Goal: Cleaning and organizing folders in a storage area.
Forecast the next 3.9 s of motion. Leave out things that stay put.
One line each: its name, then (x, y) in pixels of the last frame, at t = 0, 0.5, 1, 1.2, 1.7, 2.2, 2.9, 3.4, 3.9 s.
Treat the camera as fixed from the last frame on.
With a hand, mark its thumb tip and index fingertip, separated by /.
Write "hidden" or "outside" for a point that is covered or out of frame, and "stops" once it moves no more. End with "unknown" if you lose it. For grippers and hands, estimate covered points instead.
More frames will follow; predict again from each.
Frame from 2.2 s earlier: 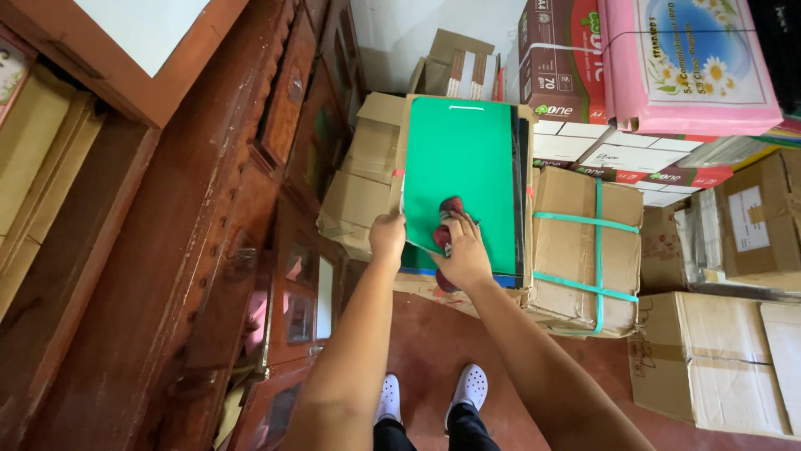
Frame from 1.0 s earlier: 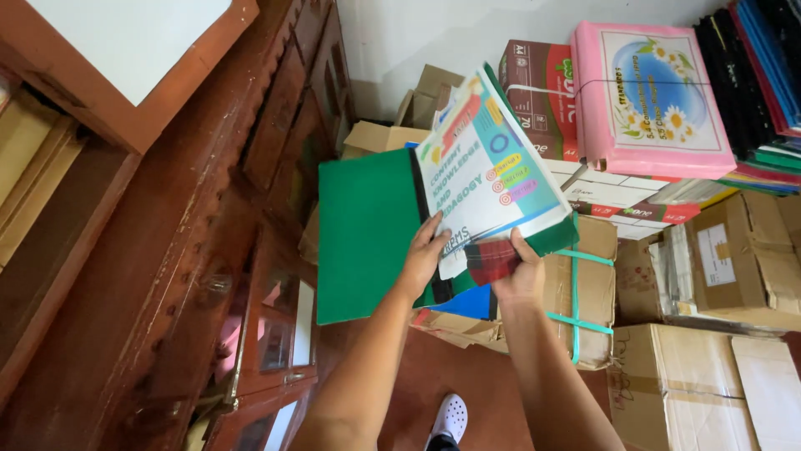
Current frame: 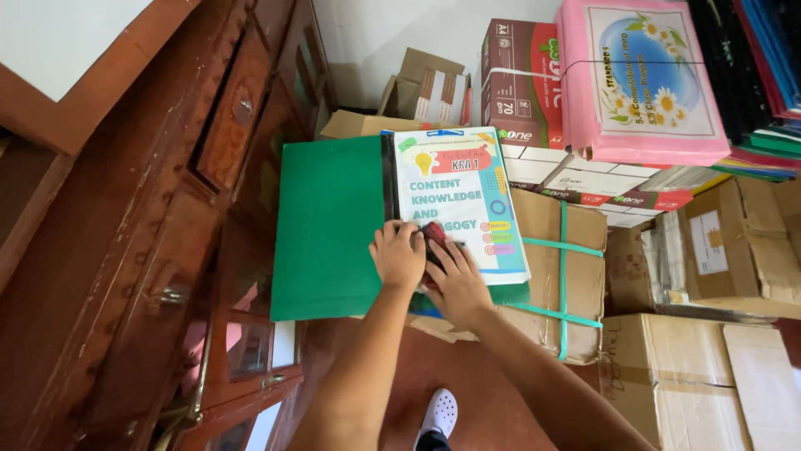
red and black plaid cloth: (433, 244) (425, 217) (412, 206) (466, 160) (455, 151) (393, 205) (395, 208) (379, 265) (347, 245)
left hand: (422, 239)/(417, 236) (415, 233)/(409, 220) (413, 236)/(406, 213) (416, 236)/(409, 213) (415, 235)/(408, 212) (370, 221)/(366, 205) (377, 227)/(373, 214) (376, 257)/(366, 242) (335, 233)/(327, 219)
right hand: (429, 281)/(427, 260) (433, 238)/(431, 217) (421, 234)/(413, 219) (456, 195)/(458, 170) (435, 179)/(446, 157) (386, 240)/(386, 214) (385, 244)/(385, 217) (383, 291)/(379, 263) (344, 290)/(334, 254)

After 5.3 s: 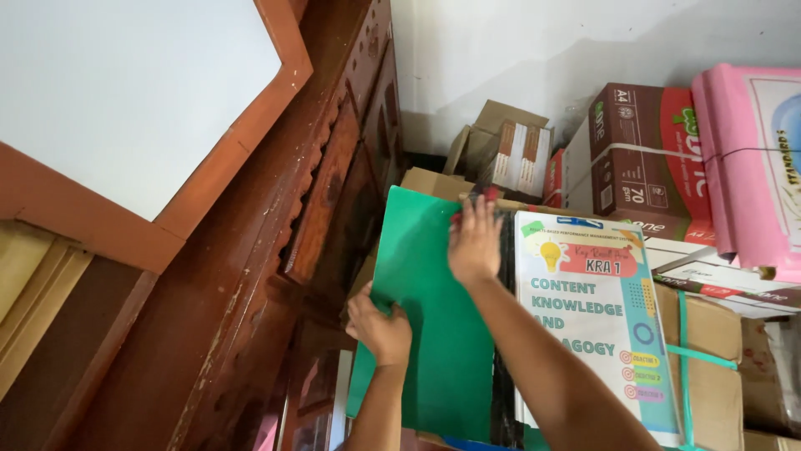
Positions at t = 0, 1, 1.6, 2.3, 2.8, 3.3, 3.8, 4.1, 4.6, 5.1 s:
green folder with printed pages: (501, 319) (512, 317) (512, 359) (530, 348) (563, 344) (558, 344) (539, 336) (543, 337) (588, 375) (535, 341)
red and black plaid cloth: (478, 204) (440, 338) (482, 382) outside outside outside (683, 434) outside (714, 388) (514, 389)
left hand: (399, 311)/(375, 286) (380, 365)/(366, 353) (443, 438)/(435, 395) outside/(589, 423) outside/(652, 425) outside/(692, 433) outside/(683, 430) (619, 421)/(612, 393) (636, 389)/(628, 367) (496, 344)/(482, 304)
right hand: (449, 230)/(461, 202) (442, 379)/(434, 348) (477, 434)/(469, 395) outside outside outside (669, 379)/(671, 369) (684, 399)/(689, 372) (697, 415)/(701, 391) (499, 426)/(505, 378)

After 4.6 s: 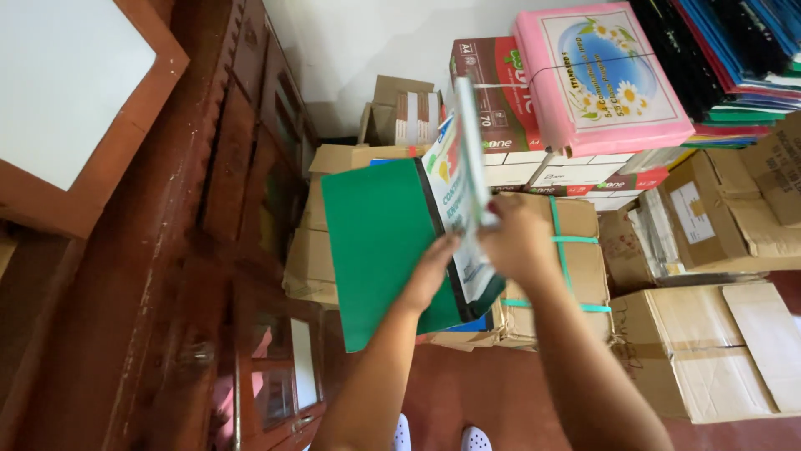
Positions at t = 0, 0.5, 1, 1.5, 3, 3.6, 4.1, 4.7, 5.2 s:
green folder with printed pages: (425, 238) (390, 229) (383, 244) (387, 246) (607, 234) (679, 127) (757, 37) outside outside
red and black plaid cloth: (492, 213) (371, 259) (412, 234) (420, 253) (659, 245) (743, 144) outside outside outside
left hand: (458, 237)/(462, 230) (371, 246)/(357, 221) (365, 266)/(335, 235) (362, 268)/(341, 264) (574, 245)/(522, 230) (665, 136)/(604, 117) (738, 67)/(675, 37) outside outside
right hand: (483, 233)/(491, 221) (362, 286)/(367, 256) (409, 234)/(413, 236) (422, 253)/(451, 240) (669, 244)/(670, 216) (758, 141)/(762, 115) outside outside outside

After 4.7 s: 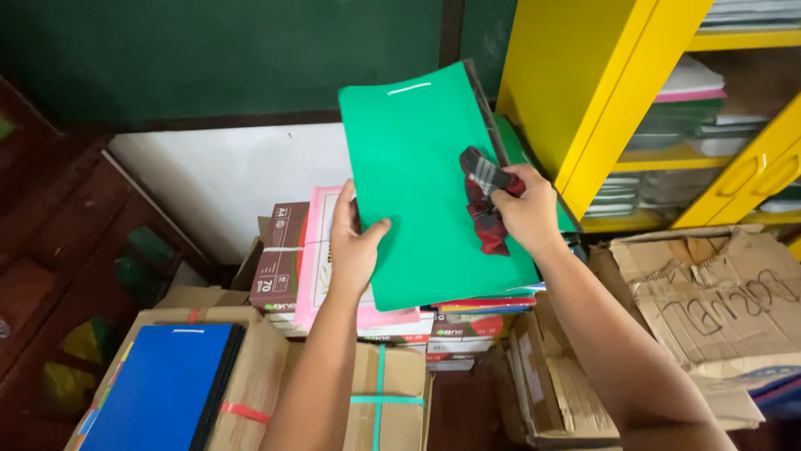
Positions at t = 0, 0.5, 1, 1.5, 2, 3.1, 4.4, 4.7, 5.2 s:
green folder with printed pages: (433, 188) (469, 182) (459, 185) (469, 183) (466, 183) (484, 160) (484, 160) (484, 160) hidden
red and black plaid cloth: (487, 198) (512, 189) (497, 190) (481, 175) (490, 183) (455, 202) (150, 415) (113, 421) (18, 441)
left hand: (391, 228)/(349, 180) (434, 202)/(402, 159) (429, 199)/(405, 161) (434, 201)/(413, 171) (449, 226)/(427, 189) (408, 245)/(385, 213) outside/(56, 440) outside/(1, 430) outside
right hand: (494, 197)/(498, 175) (514, 183)/(524, 169) (501, 182)/(514, 173) (469, 208)/(470, 181) (471, 215)/(481, 190) (471, 236)/(451, 210) (198, 434)/(143, 412) (161, 448)/(103, 417) outside/(13, 428)

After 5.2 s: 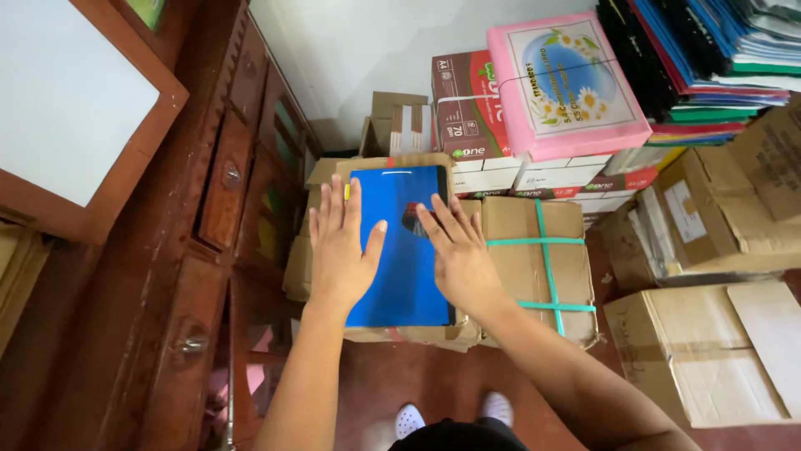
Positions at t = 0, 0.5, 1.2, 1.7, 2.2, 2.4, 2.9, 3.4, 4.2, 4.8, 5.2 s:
red and black plaid cloth: (414, 219) (383, 225) (387, 261) (410, 220) (430, 192) (395, 183) (428, 173) (436, 166) (431, 178) (375, 184) (398, 265)
left hand: (384, 226)/(356, 179) (375, 252)/(349, 210) (379, 268)/(374, 249) (375, 258)/(373, 243) (374, 256)/(371, 235) stops
right hand: (445, 248)/(419, 204) (398, 245)/(386, 213) (388, 298)/(387, 268) (402, 253)/(407, 228) (420, 222)/(426, 198) (388, 213)/(394, 188) (419, 201)/(422, 181) (428, 194)/(436, 172) (412, 208)/(427, 185) (375, 211)/(378, 191) (397, 303)/(401, 269)

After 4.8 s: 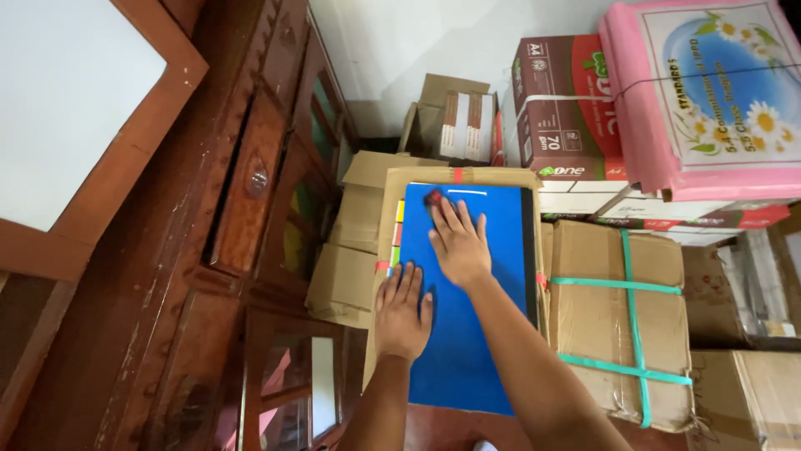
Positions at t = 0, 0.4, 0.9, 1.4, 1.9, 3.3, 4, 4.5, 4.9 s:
red and black plaid cloth: (434, 200) (458, 308) (515, 307) (472, 318) (516, 248) (487, 219) (469, 292) (460, 328) (500, 287)
left hand: (431, 297)/(420, 270) (430, 294)/(419, 268) (422, 289)/(425, 269) (435, 294)/(423, 276) (456, 302)/(441, 268) (455, 303)/(442, 270) (458, 299)/(447, 269) (453, 294)/(438, 271) (460, 297)/(451, 282)
right hand: (433, 236)/(436, 209) (455, 357)/(462, 314) (494, 361)/(510, 318) (458, 366)/(467, 329) (500, 291)/(513, 257) (481, 262)/(484, 229) (474, 343)/(473, 303) (452, 372)/(449, 337) (496, 335)/(498, 299)

